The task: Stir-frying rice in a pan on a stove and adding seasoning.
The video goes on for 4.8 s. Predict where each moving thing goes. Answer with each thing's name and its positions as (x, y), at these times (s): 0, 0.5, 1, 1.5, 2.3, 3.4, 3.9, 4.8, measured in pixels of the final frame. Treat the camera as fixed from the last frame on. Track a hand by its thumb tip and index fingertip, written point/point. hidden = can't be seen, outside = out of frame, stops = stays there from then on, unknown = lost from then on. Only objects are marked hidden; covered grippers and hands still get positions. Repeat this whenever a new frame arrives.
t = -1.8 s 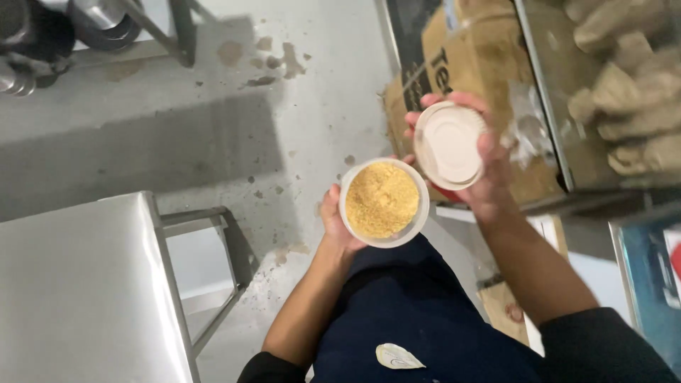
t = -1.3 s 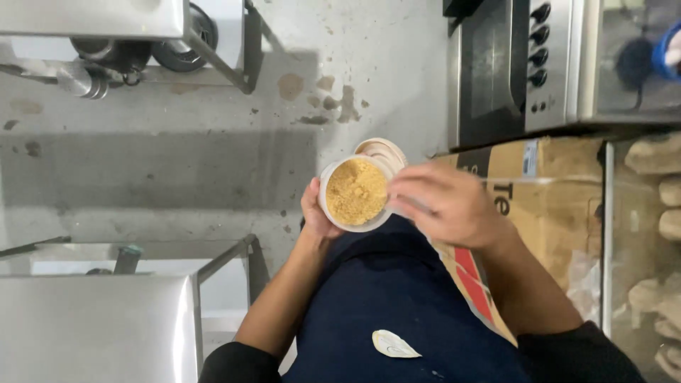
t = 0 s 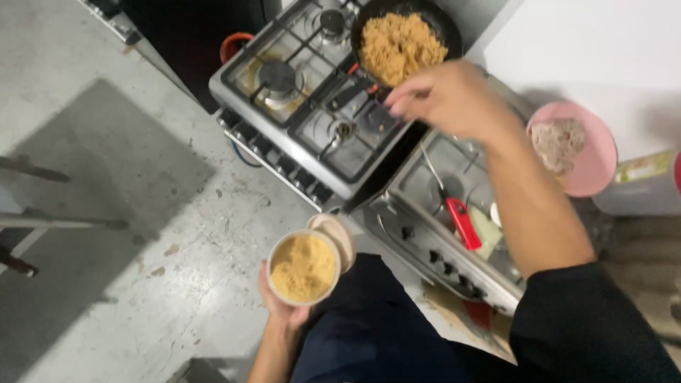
plastic tub of yellow seasoning: (303, 268) (272, 241) (253, 222) (259, 210) (254, 212) (296, 192) (292, 195) (269, 193)
round beige tub lid: (336, 236) (297, 207) (280, 192) (288, 182) (283, 182) (323, 156) (320, 163) (296, 163)
small metal spoon: hidden (411, 50) (447, 26) outside (461, 40) hidden hidden outside
left hand: (263, 266)/(296, 248) (234, 247)/(260, 223) (250, 232)/(241, 215) (222, 212)/(253, 192) (217, 213)/(248, 190) (261, 190)/(295, 178) (250, 190)/(284, 177) (231, 194)/(262, 171)
right hand: (396, 113)/(393, 104) (411, 36)/(410, 31) (461, 13)/(455, 12) outside (474, 28)/(465, 32) (299, 197)/(281, 186) (395, 60)/(392, 56) outside

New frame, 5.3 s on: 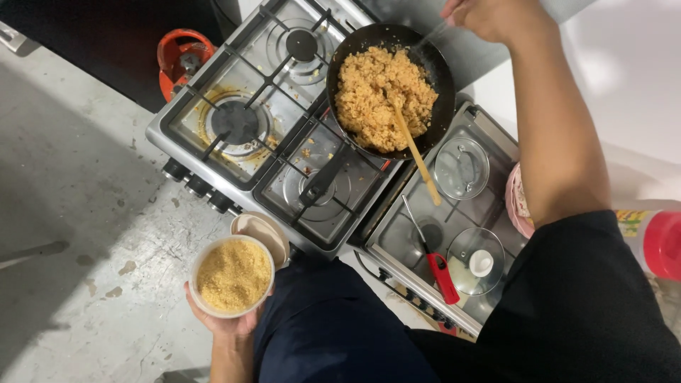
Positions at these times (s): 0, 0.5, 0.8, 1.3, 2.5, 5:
plastic tub of yellow seasoning: (232, 276) (234, 273) (235, 273) (261, 262) outside hidden
round beige tub lid: (264, 233) (265, 230) (266, 230) (296, 221) outside hidden
small metal spoon: (428, 37) (446, 73) (456, 93) hidden hidden hidden
left hand: (182, 288)/(221, 250) (184, 284)/(222, 246) (185, 284)/(222, 248) (216, 270)/(250, 242) outside outside
right hand: (457, 15)/(449, 14) (455, 92)/(447, 89) (471, 87)/(457, 87) (448, 56)/(455, 37) outside outside

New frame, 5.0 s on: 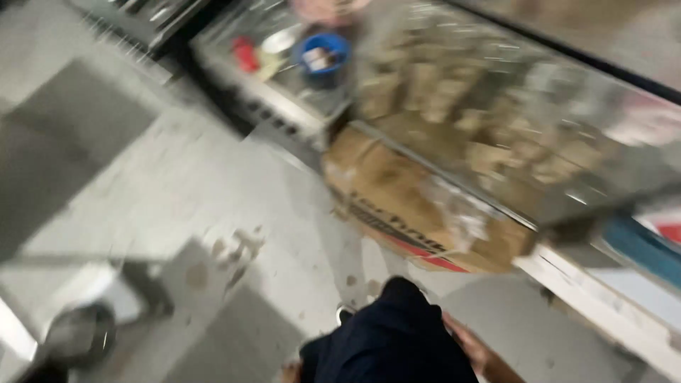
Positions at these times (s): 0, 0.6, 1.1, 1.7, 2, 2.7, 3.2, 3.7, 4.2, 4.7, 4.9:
wooden spatula: outside outside outside (191, 33) (187, 21) (188, 47) (169, 18) (156, 14) (166, 29) (178, 39) (178, 40)
left hand: (288, 358)/(288, 358) (183, 366)/(190, 372) (95, 306)/(108, 310) (3, 83)/(23, 88) (47, 27)/(71, 41) (100, 22)/(99, 29) (96, 17)/(96, 26) (100, 20)/(101, 30) (103, 27)/(100, 37) (104, 32)/(105, 42) (104, 30)/(104, 40)
right hand: (476, 309)/(474, 296) (242, 253)/(245, 259) (22, 32)/(35, 29) (141, 33)/(152, 27) (144, 24)/(149, 31) (154, 50)/(167, 42) (129, 22)/(133, 7) outside (125, 9)/(141, 5) (146, 29)/(151, 29) (142, 28)/(148, 25)

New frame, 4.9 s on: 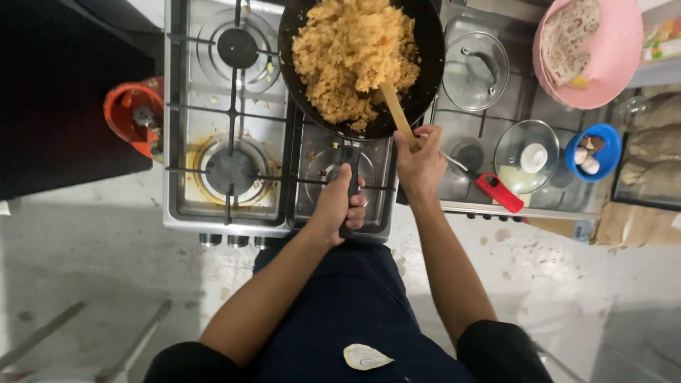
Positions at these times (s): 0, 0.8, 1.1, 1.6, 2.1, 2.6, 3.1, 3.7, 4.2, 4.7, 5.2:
wooden spatula: (396, 111) (446, 94) (437, 123) (441, 111) (434, 94) (434, 84) (405, 96) (404, 97) (432, 104) (432, 86) (436, 99)
black frying pan with rice: (361, 57) (368, 63) (372, 67) (377, 66) (366, 55) (371, 73) (371, 61) (371, 60) (379, 59) (382, 55) (369, 64)
left hand: (345, 166)/(360, 184) (351, 171)/(366, 181) (356, 175)/(371, 190) (352, 174)/(362, 193) (348, 174)/(360, 192) (356, 180)/(367, 196) (356, 180)/(369, 199) (356, 175)/(369, 194) (360, 176)/(373, 194) (359, 169)/(374, 187) (353, 170)/(368, 185)
right hand: (397, 134)/(420, 132) (500, 124)/(501, 98) (489, 131)/(480, 122) (484, 116)/(474, 114) (458, 110)/(467, 111) (449, 72)/(452, 81) (432, 53)/(445, 85) (463, 67)/(469, 98) (479, 76)/(479, 88) (478, 106)/(490, 108) (494, 135)/(479, 106)

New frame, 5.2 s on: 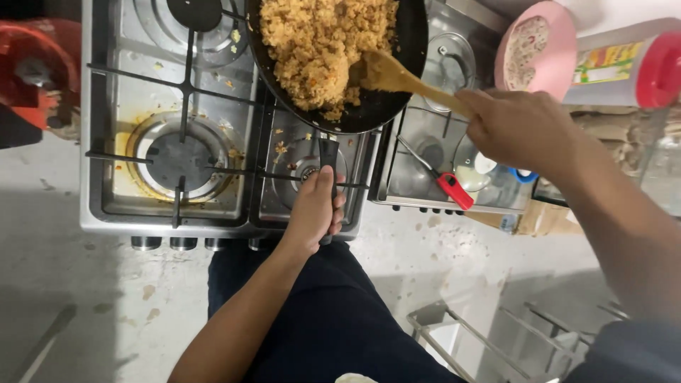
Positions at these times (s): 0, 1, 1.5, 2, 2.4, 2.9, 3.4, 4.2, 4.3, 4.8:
wooden spatula: (420, 88) (418, 102) (412, 111) (438, 82) (417, 59) (406, 55) (415, 84) (434, 12) (419, 6) (360, 77)
black frying pan with rice: (337, 48) (349, 47) (355, 62) (344, 41) (325, 35) (357, 46) (361, 46) (375, 84) stops
left hand: (327, 168)/(343, 183) (335, 172)/(349, 193) (336, 171)/(349, 192) (335, 165)/(350, 184) (335, 171)/(347, 194) (331, 169)/(340, 191) (330, 167)/(340, 190) (319, 192)/(311, 194) (320, 195)/(303, 179) (316, 179)/(319, 197)
right hand: (474, 126)/(456, 96) (459, 106)/(470, 109) (453, 116)/(456, 112) (491, 120)/(492, 110) (461, 94)/(473, 90) (430, 85)/(447, 85) (471, 133)/(445, 106) outside outside (422, 53)/(392, 26)

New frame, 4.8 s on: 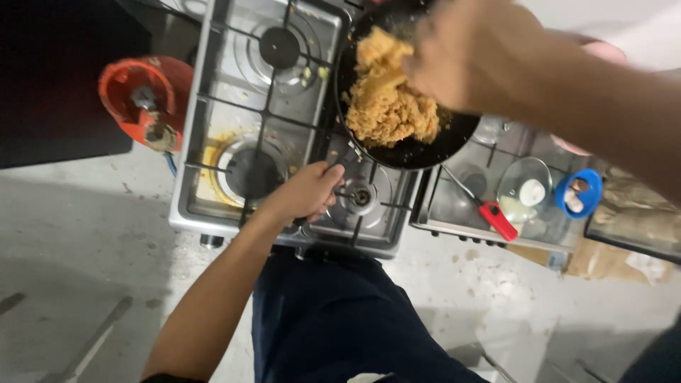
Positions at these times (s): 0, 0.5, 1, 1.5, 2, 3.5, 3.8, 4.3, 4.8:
wooden spatula: (394, 80) (449, 107) (444, 94) (429, 88) (464, 58) (444, 75) (401, 122) (366, 58) (372, 93)
black frying pan with rice: (404, 90) (404, 69) (388, 58) (383, 44) (400, 69) (387, 69) (381, 60) (375, 56) (384, 60)
left hand: (341, 168)/(341, 187) (346, 164)/(355, 174) (344, 164)/(346, 182) (346, 166)/(347, 185) (341, 164)/(340, 184) (349, 161)/(359, 174) (341, 154)/(358, 172) (345, 153)/(357, 172) (352, 152)/(364, 171)
right hand: (453, 63)/(428, 38) (504, 163)/(477, 122) (502, 130)/(486, 113) (467, 114)/(466, 109) (539, 76)/(525, 66) (526, 111)/(503, 84) (476, 169)/(445, 135) (416, 100)/(402, 63) (395, 118)/(406, 83)

